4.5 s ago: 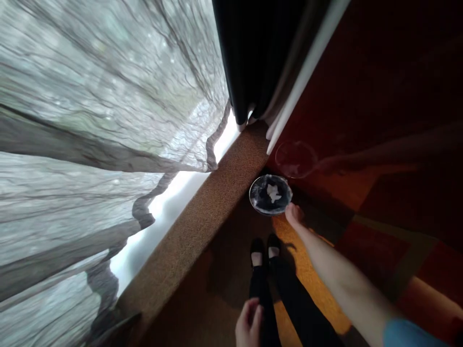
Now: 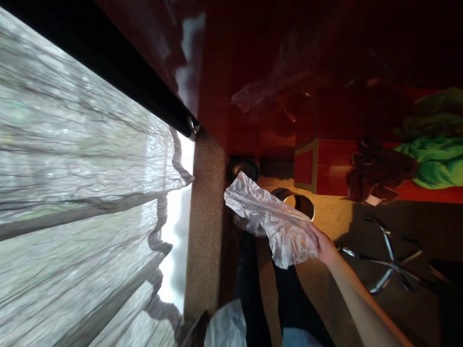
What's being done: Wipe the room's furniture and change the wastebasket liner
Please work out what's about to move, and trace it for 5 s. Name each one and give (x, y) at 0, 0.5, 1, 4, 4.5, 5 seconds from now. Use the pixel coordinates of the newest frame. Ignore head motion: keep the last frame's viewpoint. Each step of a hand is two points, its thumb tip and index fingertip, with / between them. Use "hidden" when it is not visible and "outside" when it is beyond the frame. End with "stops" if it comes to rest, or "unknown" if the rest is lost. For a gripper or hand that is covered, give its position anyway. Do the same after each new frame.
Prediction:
clean translucent plastic bin liner: (273, 218) (284, 227) (258, 247) (235, 187) (235, 179) (242, 176)
right hand: (306, 223)/(301, 229) (308, 225)/(299, 218) unknown

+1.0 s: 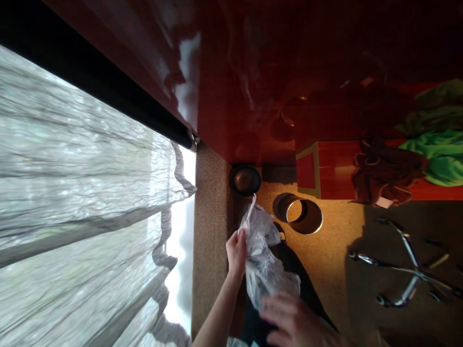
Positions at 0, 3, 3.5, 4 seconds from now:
clean translucent plastic bin liner: (263, 258) (237, 194) (238, 186) (245, 182)
left hand: (247, 230)/(246, 241) (255, 204)/(263, 198) (235, 199)/(237, 197) (240, 194)/(242, 193)

